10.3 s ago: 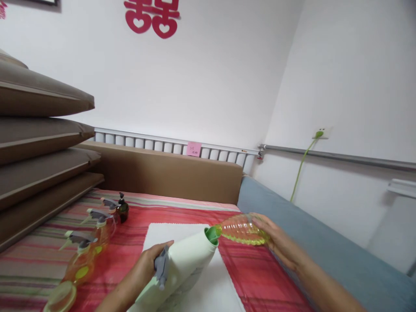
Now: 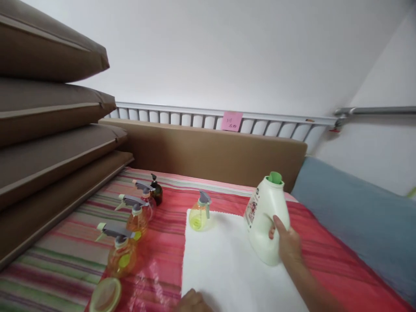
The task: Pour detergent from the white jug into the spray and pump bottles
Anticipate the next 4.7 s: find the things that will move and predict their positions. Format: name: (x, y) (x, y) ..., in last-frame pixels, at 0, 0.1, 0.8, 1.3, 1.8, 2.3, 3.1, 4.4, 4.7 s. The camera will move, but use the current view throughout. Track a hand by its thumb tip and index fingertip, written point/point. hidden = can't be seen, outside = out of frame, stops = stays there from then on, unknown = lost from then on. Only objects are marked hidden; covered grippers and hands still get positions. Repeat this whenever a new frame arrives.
right hand: (276, 216)/(278, 229) (275, 218)/(276, 232) (278, 287)/(290, 260) (242, 286)/(261, 253) (244, 269)/(265, 246) (257, 272)/(278, 243) (282, 236)/(265, 289) (205, 199)/(216, 191) (203, 195)/(205, 201)

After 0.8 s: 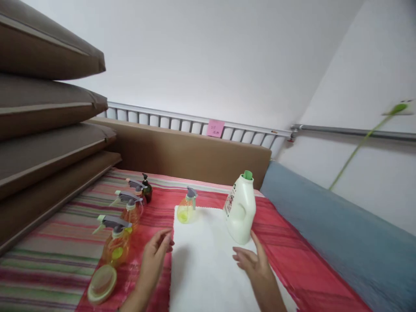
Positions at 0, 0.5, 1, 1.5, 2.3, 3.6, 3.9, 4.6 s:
clear yellow spray bottle: (186, 211) (186, 211) (186, 211) (186, 211) (186, 211) (186, 211) (186, 211) (180, 266)
gray trigger spray head with tube: (191, 193) (191, 193) (191, 193) (191, 193) (191, 193) (191, 193) (192, 192) (182, 240)
left hand: (171, 234)/(172, 230) (186, 225)/(174, 203) (181, 218)/(166, 195) (177, 217)/(157, 191) (157, 206)/(161, 239) unknown
right hand: (242, 248)/(252, 233) (219, 246)/(233, 229) (220, 237)/(236, 224) (228, 234)/(243, 219) (243, 209)/(232, 245) (192, 193)/(201, 187) (190, 191)/(192, 196) (186, 237)/(179, 235)

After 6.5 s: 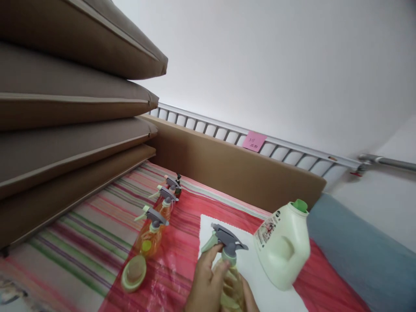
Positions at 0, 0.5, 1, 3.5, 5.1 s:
clear yellow spray bottle: (230, 290) (224, 287) (233, 278) (225, 283) (228, 275)
gray trigger spray head with tube: (228, 239) (213, 242) (240, 233) (181, 238) (181, 238)
left hand: (225, 262)/(220, 244) (224, 261)/(219, 244) (234, 274)/(233, 243) (235, 302)/(227, 262) (230, 295)/(226, 256)

